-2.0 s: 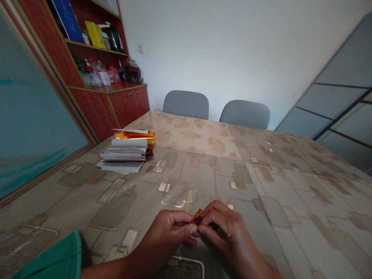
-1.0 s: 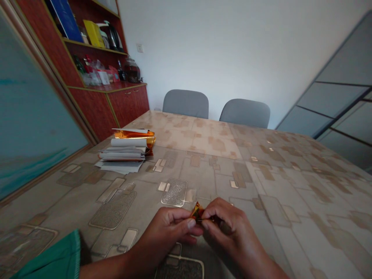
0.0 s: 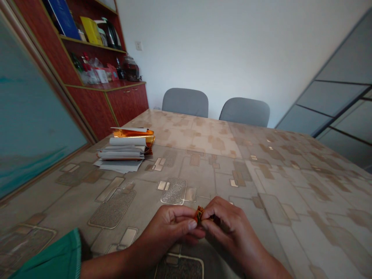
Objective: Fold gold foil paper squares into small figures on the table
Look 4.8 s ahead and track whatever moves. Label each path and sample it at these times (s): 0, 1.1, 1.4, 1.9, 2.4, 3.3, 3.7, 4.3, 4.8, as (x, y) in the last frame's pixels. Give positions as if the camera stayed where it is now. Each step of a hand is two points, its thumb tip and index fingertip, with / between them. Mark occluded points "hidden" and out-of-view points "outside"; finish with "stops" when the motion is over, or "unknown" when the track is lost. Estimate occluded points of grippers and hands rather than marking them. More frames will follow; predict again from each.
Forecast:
folded gold foil paper piece: (199, 215) (200, 217) (199, 214) (198, 212) (198, 209) (200, 203) stops
left hand: (201, 223)/(206, 222) (203, 223)/(205, 226) (202, 220)/(205, 224) (202, 219)/(205, 220) (202, 214)/(200, 210) (198, 211)/(193, 213) (199, 212)/(195, 214) stops
right hand: (200, 220)/(201, 229) (203, 223)/(205, 229) (205, 220)/(205, 231) (200, 217)/(200, 229) (200, 217)/(199, 227) (204, 213)/(204, 220) (201, 215)/(199, 223) (198, 216)/(196, 220) (200, 212)/(196, 218)

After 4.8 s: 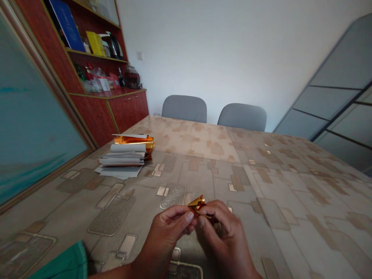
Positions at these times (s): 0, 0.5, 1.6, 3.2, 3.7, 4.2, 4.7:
folded gold foil paper piece: (198, 207) (198, 209) (206, 217) (200, 222) (204, 227) (198, 217) (200, 218)
left hand: (199, 215)/(195, 217) (200, 217)/(197, 222) (203, 222)/(200, 213) (191, 222)/(188, 223) (194, 230)/(192, 234) (198, 217)/(194, 216) (201, 220)/(203, 232)
right hand: (199, 217)/(195, 223) (196, 218)/(193, 228) (198, 222)/(196, 229) (210, 232)/(204, 226) (213, 232)/(203, 232) (201, 222)/(201, 232) (198, 225)/(201, 236)

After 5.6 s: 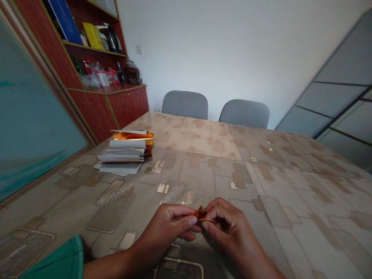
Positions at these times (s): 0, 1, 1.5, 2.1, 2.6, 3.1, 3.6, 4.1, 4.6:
left hand: (203, 219)/(204, 226) (203, 214)/(201, 220) (206, 220)/(204, 230) (202, 212)/(200, 218) (206, 219)/(205, 221) (205, 220)/(206, 218) (204, 217)/(207, 218) (201, 209)/(198, 203) (203, 213)/(189, 210)
right hand: (203, 221)/(205, 231) (200, 219)/(200, 228) (195, 222)/(209, 224) (203, 221)/(208, 226) (206, 217)/(209, 230) (200, 218)/(197, 228) (197, 220)/(195, 231) (204, 216)/(195, 220) (205, 214)/(201, 221)

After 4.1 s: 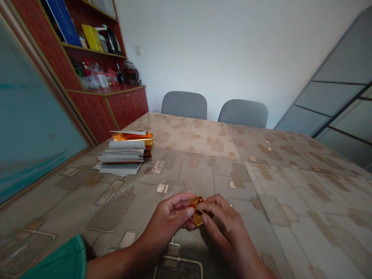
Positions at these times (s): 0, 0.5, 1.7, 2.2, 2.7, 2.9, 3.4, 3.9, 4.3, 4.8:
left hand: (200, 208)/(197, 202) (201, 212)/(188, 210) (202, 211)/(188, 214) (199, 208)/(186, 211) (203, 222)/(192, 220) (204, 225)/(192, 223) (205, 228)/(196, 224) (204, 220)/(199, 225) (204, 213)/(198, 218) (204, 216)/(201, 219)
right hand: (203, 215)/(194, 219) (204, 213)/(200, 220) (206, 210)/(206, 208) (207, 222)/(202, 224) (209, 218)/(211, 226) (207, 220)/(208, 228) (204, 218)/(204, 226) (204, 219)/(206, 229) (204, 217)/(203, 220) (202, 218)/(204, 224)

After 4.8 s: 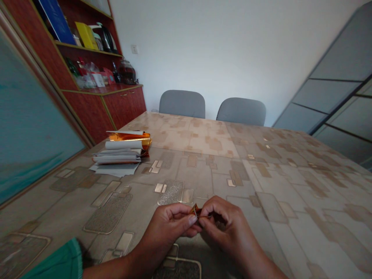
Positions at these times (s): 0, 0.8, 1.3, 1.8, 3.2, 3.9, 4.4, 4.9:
folded gold foil paper piece: (196, 212) (196, 210) (198, 215) (198, 221) (197, 213) (197, 213) (200, 214) (199, 225)
left hand: (202, 216)/(199, 218) (197, 209)/(193, 213) (200, 219)/(199, 222) (202, 227)/(201, 237) (198, 208)/(193, 215) (199, 211)/(193, 219) (200, 214)/(197, 212) (207, 228)/(195, 232)
right hand: (201, 217)/(202, 224) (200, 215)/(201, 220) (194, 225)/(198, 218) (194, 223)/(195, 230) (196, 222)/(201, 232) (202, 212)/(207, 228) (200, 213)/(204, 228) (197, 215)/(202, 231)

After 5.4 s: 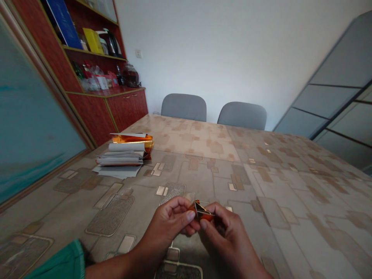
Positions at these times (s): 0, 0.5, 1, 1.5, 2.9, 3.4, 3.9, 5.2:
folded gold foil paper piece: (201, 212) (200, 213) (201, 210) (202, 210) (203, 216) (198, 228) (201, 239) (205, 237)
left hand: (200, 211)/(192, 212) (200, 214)/(193, 216) (198, 213)/(194, 217) (200, 216)/(193, 220) (201, 217)/(198, 220) (195, 222)/(197, 226) (204, 230)/(195, 233) (203, 230)/(204, 239)
right hand: (200, 219)/(199, 227) (202, 222)/(203, 221) (201, 221)/(209, 217) (203, 220)/(208, 214) (198, 223)/(202, 226) (208, 214)/(199, 226) (207, 227)/(204, 244) (211, 221)/(218, 262)

